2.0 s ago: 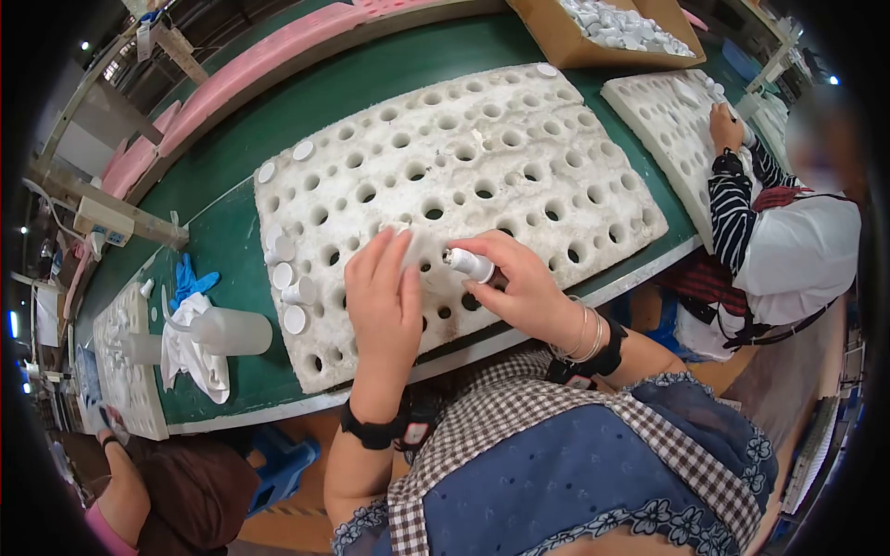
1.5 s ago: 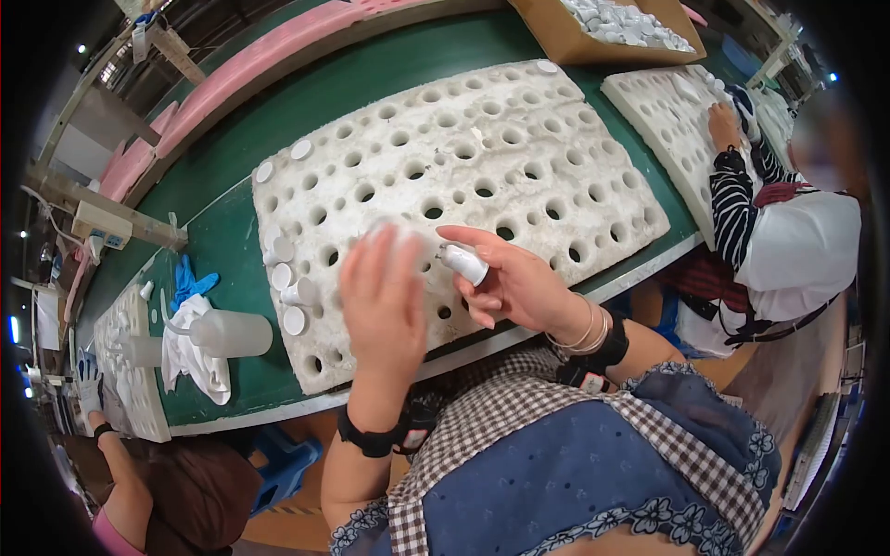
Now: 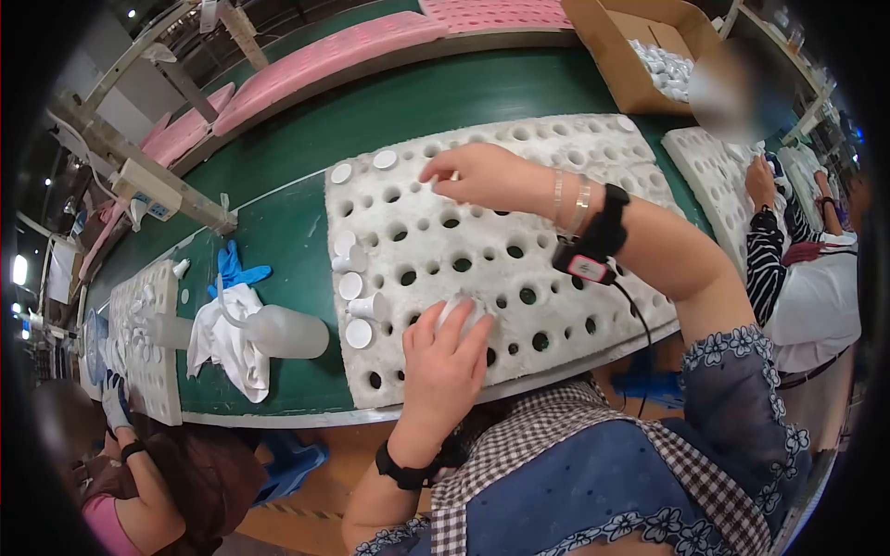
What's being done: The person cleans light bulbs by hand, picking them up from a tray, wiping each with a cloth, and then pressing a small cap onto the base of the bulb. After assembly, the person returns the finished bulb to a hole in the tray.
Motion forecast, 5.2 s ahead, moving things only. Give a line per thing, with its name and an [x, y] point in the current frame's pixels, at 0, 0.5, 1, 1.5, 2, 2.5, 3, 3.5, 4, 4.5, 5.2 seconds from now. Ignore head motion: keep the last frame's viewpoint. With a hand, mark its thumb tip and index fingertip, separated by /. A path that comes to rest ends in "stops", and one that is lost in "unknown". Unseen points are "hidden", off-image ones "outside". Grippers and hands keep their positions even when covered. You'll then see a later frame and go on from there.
white sponge pad: [460, 314] [467, 315] [470, 328] [469, 320] [501, 335] [478, 331] [506, 317] [507, 303] [466, 296] [503, 313] [489, 318]
small white light bulb: [385, 160] [395, 147] [537, 299] [506, 321] [539, 318] [521, 327] [546, 278] [528, 301] [525, 308] [533, 306] [528, 313]
left hand: [476, 347]/[488, 319] [485, 355]/[495, 321] [477, 344]/[463, 307] [471, 339]/[466, 309] [506, 350]/[510, 313] [495, 342]/[495, 306] [500, 344]/[500, 310] [510, 329]/[521, 300] [477, 314]/[477, 286] [490, 332]/[495, 300] [509, 317]/[496, 293]
right hand: [438, 191]/[428, 177] [387, 163]/[396, 142] [532, 330]/[513, 273] [518, 341]/[500, 316] [515, 339]/[508, 324] [512, 345]/[501, 326] [545, 284]/[528, 262] [518, 325]/[509, 271] [527, 329]/[522, 265] [540, 314]/[521, 267] [531, 323]/[513, 277]

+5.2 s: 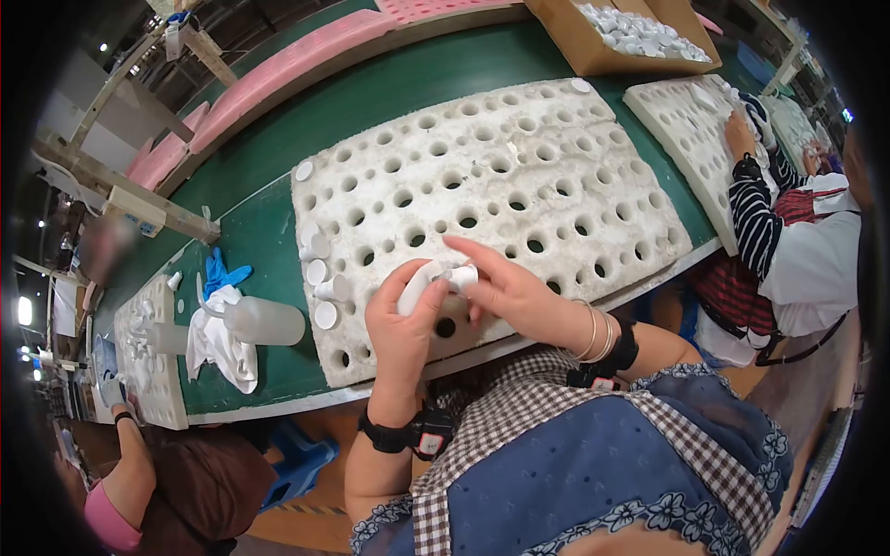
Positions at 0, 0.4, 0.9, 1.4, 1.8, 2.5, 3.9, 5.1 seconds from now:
white sponge pad: [421, 284] [429, 265] [401, 257] [411, 269] [425, 266] [427, 278] [405, 265] [405, 265]
white cloth: [220, 342] [220, 342] [220, 342] [220, 342] [220, 342] [220, 342] [220, 339] [234, 372]
small white light bulb: [462, 277] [471, 269] [460, 278] [459, 275] [467, 282] [459, 276] [365, 321] [351, 370]
left hand: [444, 283]/[432, 262] [448, 294]/[453, 262] [414, 274]/[417, 249] [418, 291]/[421, 259] [437, 291]/[440, 262] [441, 284]/[427, 260] [226, 354]/[217, 354] [192, 386]/[186, 366]
right hand: [463, 285]/[447, 247] [464, 283]/[447, 257] [476, 259]/[441, 258] [475, 278]/[450, 235] [478, 268]/[447, 244] [469, 302]/[442, 248] [370, 302]/[348, 318] [347, 355]/[320, 361]

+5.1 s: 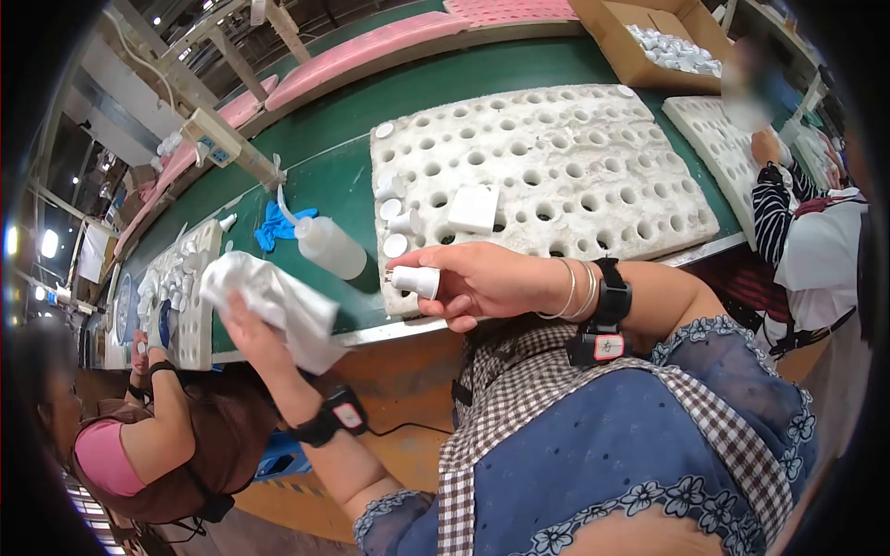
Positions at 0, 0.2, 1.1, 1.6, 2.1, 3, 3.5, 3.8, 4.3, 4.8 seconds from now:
white sponge pad: [473, 208] [473, 208] [473, 208] [475, 209] [467, 217] [452, 232] [532, 212] [542, 217] [492, 202] [514, 210]
white cloth: [275, 306] [270, 267] [261, 286] stops
small white light bulb: [416, 281] [434, 259] hidden hidden hidden hidden hidden hidden hidden hidden
small white light bulb: [384, 131] [384, 131] [384, 131] [384, 131] [431, 146] [571, 207] [554, 226] [564, 228] [555, 227] [563, 195]
left hand: [234, 296]/[231, 282] [257, 290]/[244, 280] [462, 258]/[470, 247] [501, 249]/[491, 207] [506, 246]/[500, 210] [463, 246]/[459, 207] [537, 219]/[538, 194] [555, 237]/[566, 212] [501, 225]/[502, 190] [524, 243]/[522, 202]
right hand: [418, 261]/[385, 272] [438, 242]/[407, 256] [553, 63]/[542, 69] [406, 148]/[397, 133] [387, 144]/[389, 140] [561, 225]/[557, 163] [555, 241]/[549, 228] [554, 248]/[547, 233] [552, 242]/[546, 223] [566, 195]/[552, 178]

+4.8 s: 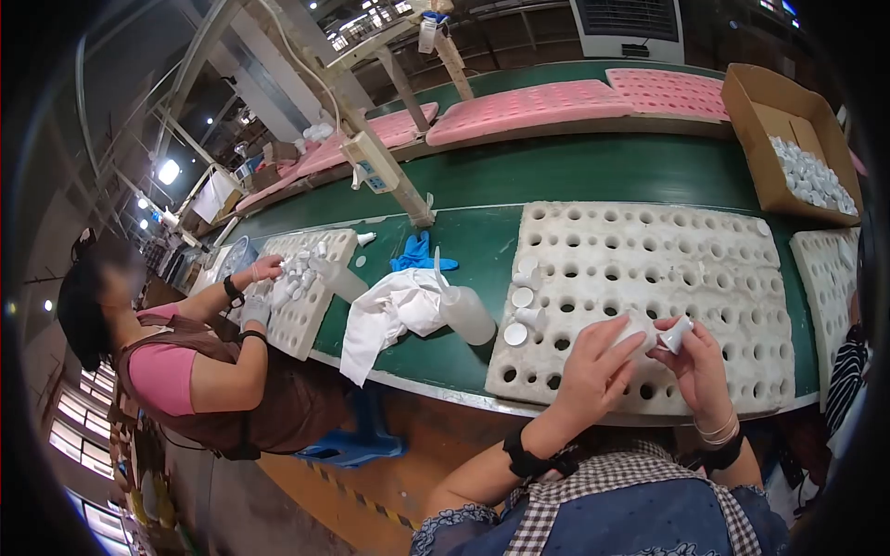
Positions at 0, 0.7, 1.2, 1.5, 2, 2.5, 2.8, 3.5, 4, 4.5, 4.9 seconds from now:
white sponge pad: [634, 335] [603, 323] [627, 330] [629, 330] [636, 337] [627, 321] [624, 342] [625, 344] [632, 336] [626, 358] [600, 340]
small white light bulb: [676, 334] [644, 347] [647, 348] [654, 347] [655, 350] [649, 347] [643, 358] [652, 352] [654, 348] [646, 354] [633, 350]
left hand: [632, 366]/[643, 335] [603, 343]/[604, 310] [629, 353]/[646, 333] [631, 355]/[650, 335] [628, 349]/[638, 326] [629, 347]/[649, 323] [636, 352]/[640, 327] [625, 353]/[631, 324] [628, 367]/[636, 336] [626, 363]/[625, 341] [601, 346]/[593, 319]
right hand: [678, 334]/[673, 314] [639, 368]/[641, 333] [642, 367]/[642, 328] [647, 363]/[662, 306] [657, 362]/[672, 313] [669, 341]/[644, 320] [660, 339]/[623, 334] [642, 366]/[639, 327] [645, 359]/[640, 327] [640, 369]/[636, 320] [633, 370]/[631, 331]

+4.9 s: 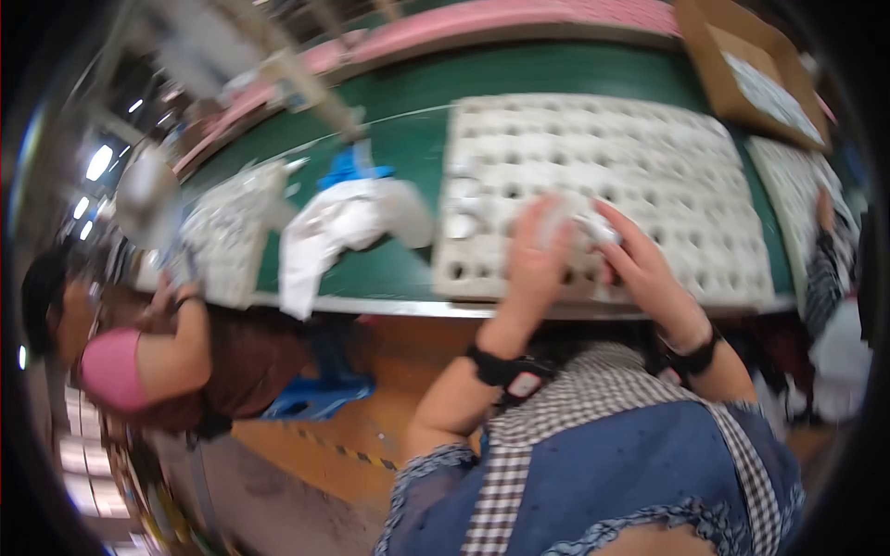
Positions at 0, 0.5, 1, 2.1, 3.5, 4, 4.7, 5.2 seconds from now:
white sponge pad: [559, 222] [573, 201] [555, 216] [555, 216] [555, 216] [555, 216] [555, 216] [554, 207]
white cloth: [328, 232] [328, 232] [328, 232] [451, 277] [329, 250] stops
small white light bulb: [464, 167] [464, 167] [464, 167] [464, 167] [464, 167] [485, 161] [523, 152] [627, 228]
left hand: [562, 226]/[548, 199] [581, 221]/[588, 197] [522, 234]/[529, 215] [476, 279]/[459, 254] [487, 266]/[491, 256] [520, 252]/[519, 241] [518, 250]/[518, 242] [556, 238]/[556, 204]
right hand: [602, 249]/[593, 209] [614, 218]/[593, 223] [619, 221]/[590, 200] [483, 279]/[459, 281] [580, 148]/[568, 144] [479, 193]/[455, 170] [520, 159]/[502, 143] [617, 242]/[616, 214]

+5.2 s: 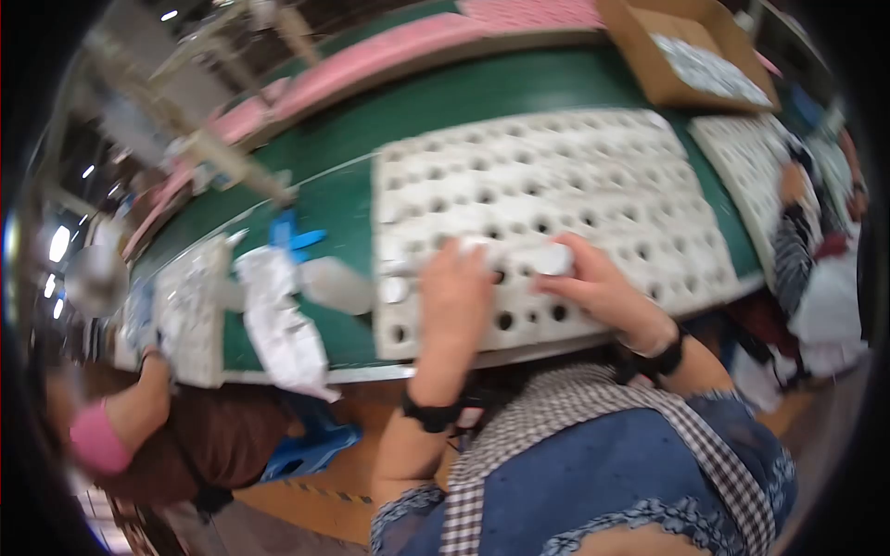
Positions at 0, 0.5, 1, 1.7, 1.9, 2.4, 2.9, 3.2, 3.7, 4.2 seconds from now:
white sponge pad: [477, 253] [510, 246] [494, 245] [528, 266] [509, 257] [518, 263] [486, 247] [499, 245] [494, 266] [491, 250]
small white light bulb: [552, 259] [538, 277] [541, 273] [554, 259] [558, 250] [538, 273] [542, 273] [545, 277] [531, 270] [532, 270]
left hand: [485, 280]/[478, 250] [508, 262]/[512, 236] [498, 275]/[499, 247] [533, 292]/[536, 261] [501, 281]/[493, 253] [520, 285]/[528, 258] [487, 271]/[487, 242] [503, 275]/[508, 244] [505, 268]/[498, 253] [489, 267]/[492, 242]
right hand: [537, 283]/[535, 253] [540, 293]/[532, 278] [537, 287]/[533, 275] [549, 274]/[536, 257] [564, 237]/[548, 224] [540, 295]/[527, 248] [553, 278]/[537, 229] [559, 260]/[522, 251] [542, 282]/[526, 246] [553, 261]/[525, 261]

